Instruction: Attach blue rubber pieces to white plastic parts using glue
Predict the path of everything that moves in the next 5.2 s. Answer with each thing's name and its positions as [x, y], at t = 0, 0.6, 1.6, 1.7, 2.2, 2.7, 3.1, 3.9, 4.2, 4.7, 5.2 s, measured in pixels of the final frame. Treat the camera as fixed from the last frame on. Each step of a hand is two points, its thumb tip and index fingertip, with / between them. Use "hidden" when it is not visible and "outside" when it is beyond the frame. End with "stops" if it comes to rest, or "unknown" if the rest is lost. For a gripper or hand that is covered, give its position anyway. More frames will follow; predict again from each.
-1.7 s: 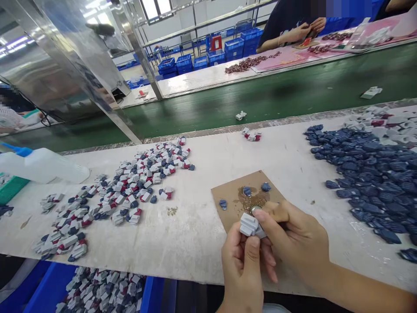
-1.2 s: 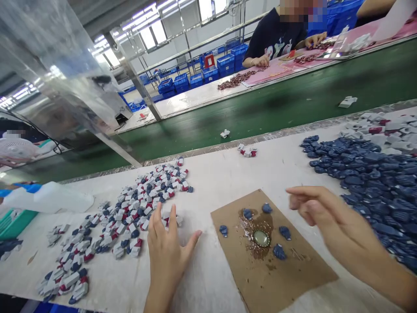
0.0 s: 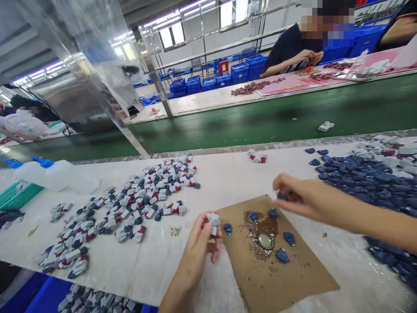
white and red plastic part: [212, 223] [227, 249] [258, 253] [261, 252] [187, 225] hidden hidden [177, 229] stops
white and red plastic part: [326, 126] [326, 126] [326, 126] [326, 126] [326, 126] [270, 125] [269, 132] [244, 271] [262, 282] [265, 272] [194, 213]
blue rubber piece: [282, 196] [263, 234] [275, 264] [276, 266] hidden hidden hidden [175, 234] [175, 234] [175, 234] hidden
blue rubber piece: [310, 150] [310, 150] [310, 150] [310, 150] [310, 150] [310, 152] [311, 152] [273, 241] [284, 281] [277, 271] [193, 214]
blue rubber piece: hidden hidden hidden hidden hidden hidden hidden [322, 170] [322, 170] [322, 170] [324, 161]
left hand: [215, 217]/[215, 214] [238, 255]/[234, 248] [270, 268]/[261, 269] [275, 269]/[262, 271] [189, 227]/[184, 215] [266, 128]/[260, 124] [265, 135]/[258, 134] [253, 277]/[244, 261] [277, 299]/[257, 276] [282, 285]/[260, 277] [194, 221]/[188, 206]
right hand: [271, 198]/[272, 193] [257, 238]/[271, 246] [263, 257]/[278, 258] [264, 261]/[279, 259] [303, 174]/[289, 185] unknown

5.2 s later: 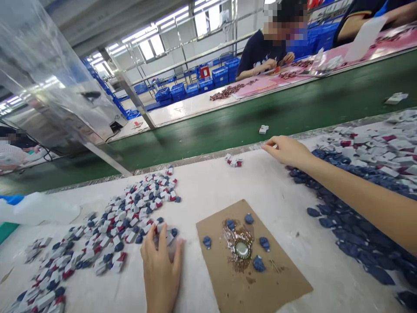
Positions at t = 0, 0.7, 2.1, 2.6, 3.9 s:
white and red plastic part: [263, 130] [259, 127] [206, 263] [213, 275] [226, 303]
blue rubber piece: [282, 166] [289, 155] [234, 255] [232, 265] [259, 299]
left hand: [175, 240]/[168, 225] [262, 132]/[256, 128] [217, 260]/[218, 259] [228, 276]/[224, 269] [236, 300]/[241, 294]
right hand: [260, 149]/[263, 152] [287, 160]/[285, 158] [237, 259]/[234, 256] [235, 275]/[237, 285] outside

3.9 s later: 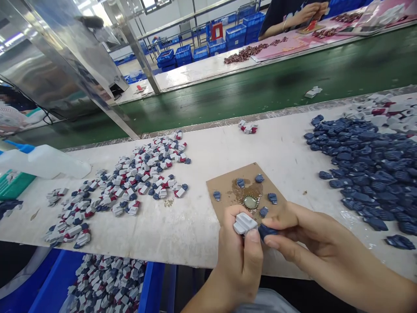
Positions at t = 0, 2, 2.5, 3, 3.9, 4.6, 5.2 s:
white and red plastic part: [245, 224] [179, 190] stops
white and red plastic part: [314, 91] [314, 91] [314, 91] [270, 74] [222, 208] [184, 211] [210, 212]
blue rubber piece: [267, 231] [188, 188] stops
blue rubber piece: hidden hidden hidden [320, 120] [258, 180] [255, 191] [252, 199]
left hand: [254, 224]/[255, 223] [190, 143]/[188, 135] [195, 123]/[195, 115] [245, 103]/[241, 102] [227, 210]/[221, 206] [185, 209]/[183, 211] [209, 211]/[206, 211]

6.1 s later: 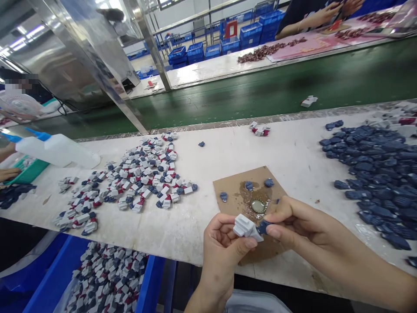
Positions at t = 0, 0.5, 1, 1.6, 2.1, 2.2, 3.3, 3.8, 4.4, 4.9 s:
white and red plastic part: [248, 228] [247, 215] hidden hidden hidden hidden hidden hidden hidden hidden
white and red plastic part: [309, 102] [309, 102] [309, 102] [296, 91] [262, 167] [238, 191] [254, 243] [192, 203] hidden hidden
blue rubber piece: [263, 227] [258, 220] hidden hidden hidden hidden hidden hidden hidden hidden
blue rubber piece: hidden hidden hidden hidden [285, 186] [273, 202] [275, 241] [195, 204] stops
left hand: [260, 237]/[241, 226] [256, 221]/[244, 218] [220, 143]/[213, 129] [285, 103]/[279, 101] [255, 175]/[242, 167] [242, 192]/[231, 184] [279, 267]/[254, 247] [186, 208]/[176, 194] outside outside
right hand: [265, 226]/[267, 234] [253, 219]/[258, 228] [356, 192]/[349, 199] [315, 126]/[316, 124] [284, 188]/[273, 188] [276, 200]/[266, 201] [266, 244]/[275, 252] outside outside outside

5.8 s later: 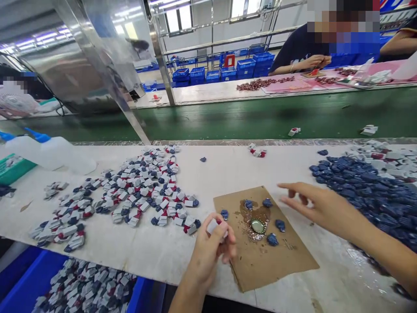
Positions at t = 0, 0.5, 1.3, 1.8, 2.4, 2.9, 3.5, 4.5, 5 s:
white and red plastic part: [217, 229] [230, 222] [239, 234] [239, 236] [227, 236] [225, 233] [235, 244] [206, 244] [187, 233]
blue rubber piece: hidden [334, 182] [309, 190] [310, 189] [296, 201] [263, 224] [256, 247] [216, 240] [183, 256]
left hand: [230, 219]/[225, 224] [232, 223]/[234, 217] [232, 228]/[241, 223] [246, 241]/[233, 220] [230, 234]/[226, 227] [229, 233]/[227, 231] [243, 249]/[230, 246] [210, 239]/[212, 221] [191, 137]/[187, 128]
right hand: [284, 199]/[279, 190] [325, 186]/[328, 185] [306, 194]/[307, 193] [305, 191]/[307, 191] [288, 202]/[275, 197] [264, 224]/[263, 230] [246, 244]/[268, 250] [219, 236]/[225, 233] unknown

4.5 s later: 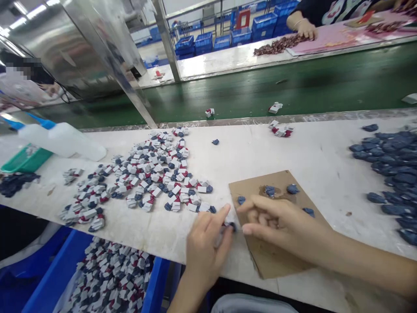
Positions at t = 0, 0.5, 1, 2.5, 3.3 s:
white and red plastic part: [222, 231] [201, 220] stops
white and red plastic part: [210, 113] [210, 113] [196, 118] [279, 241] [284, 240]
blue rubber piece: [232, 227] [197, 241] stops
left hand: [227, 228]/[229, 209] [201, 117]/[196, 107] [199, 121]/[191, 126] [297, 258]/[282, 248] [306, 256]/[285, 249]

